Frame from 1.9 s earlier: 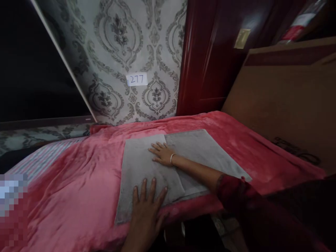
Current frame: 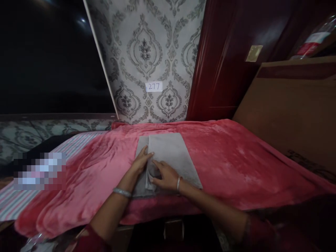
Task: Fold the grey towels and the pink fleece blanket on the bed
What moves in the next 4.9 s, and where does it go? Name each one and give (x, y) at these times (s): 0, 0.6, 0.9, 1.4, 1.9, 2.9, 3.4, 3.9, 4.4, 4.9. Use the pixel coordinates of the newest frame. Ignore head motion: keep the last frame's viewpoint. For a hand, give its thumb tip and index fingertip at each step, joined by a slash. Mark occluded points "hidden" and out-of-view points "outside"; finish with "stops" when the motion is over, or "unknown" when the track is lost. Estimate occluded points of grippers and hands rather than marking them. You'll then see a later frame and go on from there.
grey towel: (168, 161) (162, 164) (164, 162) (163, 161) (159, 162) (162, 161) stops
left hand: (154, 154)/(150, 146) (144, 157)/(143, 147) (148, 163)/(144, 150) (141, 169)/(143, 156) (147, 146)/(144, 139) (158, 146)/(152, 140) (158, 155)/(153, 147) (156, 187)/(153, 166) (155, 185)/(153, 166) (171, 200)/(175, 176)
right hand: (152, 182)/(149, 163) (183, 161)/(183, 153) (183, 164)/(183, 156) (182, 167)/(184, 155) (165, 175)/(163, 162) (166, 146)/(165, 140) (165, 145)/(162, 138) (146, 148)/(141, 142) (148, 138)/(145, 134) (163, 154)/(158, 147)

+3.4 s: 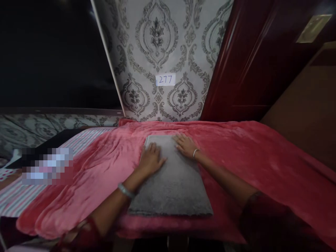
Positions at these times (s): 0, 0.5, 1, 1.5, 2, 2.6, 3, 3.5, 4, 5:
left hand: (165, 160)/(160, 149) (161, 199)/(159, 174) (161, 197)/(159, 174) (178, 218)/(185, 191) (177, 217)/(185, 191) (189, 160)/(194, 152) (190, 161)/(194, 152) (183, 166)/(186, 154) (168, 170)/(171, 158) (150, 170)/(150, 162)
right hand: (175, 147)/(171, 139) (153, 149)/(148, 142) (156, 139)/(152, 133) (171, 158)/(166, 149) (178, 137)/(177, 132) (181, 203)/(173, 181) (188, 226)/(178, 197) (193, 218)/(183, 192) (177, 235)/(168, 207) (171, 168)/(169, 157)

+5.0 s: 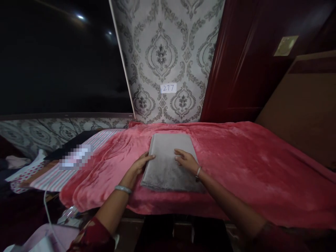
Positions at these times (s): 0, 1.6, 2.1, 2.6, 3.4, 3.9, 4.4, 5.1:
grey towel: (171, 161) (181, 161) (181, 161) (178, 158) stops
left hand: (157, 157)/(157, 153) (163, 158)/(162, 157) (164, 143)/(164, 141) (163, 146)/(158, 139) (181, 194)/(187, 174) (179, 200)/(188, 180) (185, 202)/(194, 181) (187, 200)/(193, 184)
right hand: (174, 157)/(172, 150) (201, 154)/(198, 155) (196, 150)/(195, 143) (195, 154)/(194, 145) (180, 167)/(172, 160) (182, 139)/(180, 134) (167, 162)/(159, 157) (161, 143)/(157, 137)

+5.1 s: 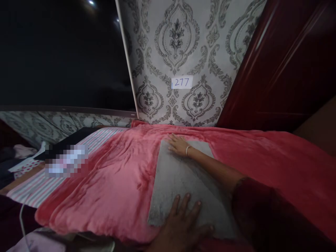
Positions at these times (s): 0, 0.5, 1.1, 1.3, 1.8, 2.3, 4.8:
left hand: (200, 246)/(213, 226) (186, 241)/(191, 212) (180, 232)/(190, 210) (177, 217)/(188, 203) (210, 170)/(216, 160) (206, 149)/(209, 144) unknown
right hand: (167, 151)/(163, 142) (165, 165)/(157, 157) (176, 159)/(171, 147) (189, 206)/(179, 183) (194, 216)/(184, 190) (196, 214)/(185, 189) unknown

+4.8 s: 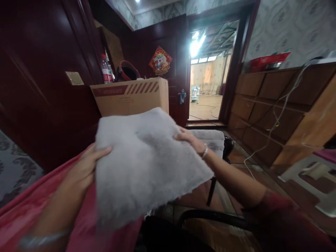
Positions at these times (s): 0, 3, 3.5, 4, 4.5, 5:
grey towel: (144, 161) (171, 164) (171, 164) hidden hidden hidden
pink fleece blanket: (63, 210) (63, 210) (63, 210) (63, 210) (63, 210) outside
right hand: (172, 139)/(166, 131) (126, 237)/(112, 235) (115, 247)/(101, 250) outside (59, 210)/(54, 212) (43, 204)/(42, 197)

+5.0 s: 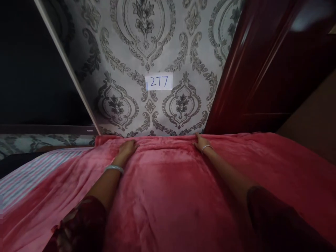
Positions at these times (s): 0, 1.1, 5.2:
pink fleece blanket: (176, 193) (162, 206) (190, 214)
left hand: (138, 145)/(135, 143) (97, 161)/(96, 156) outside
right hand: (194, 143)/(195, 137) (181, 178)/(179, 164) outside/(273, 250)

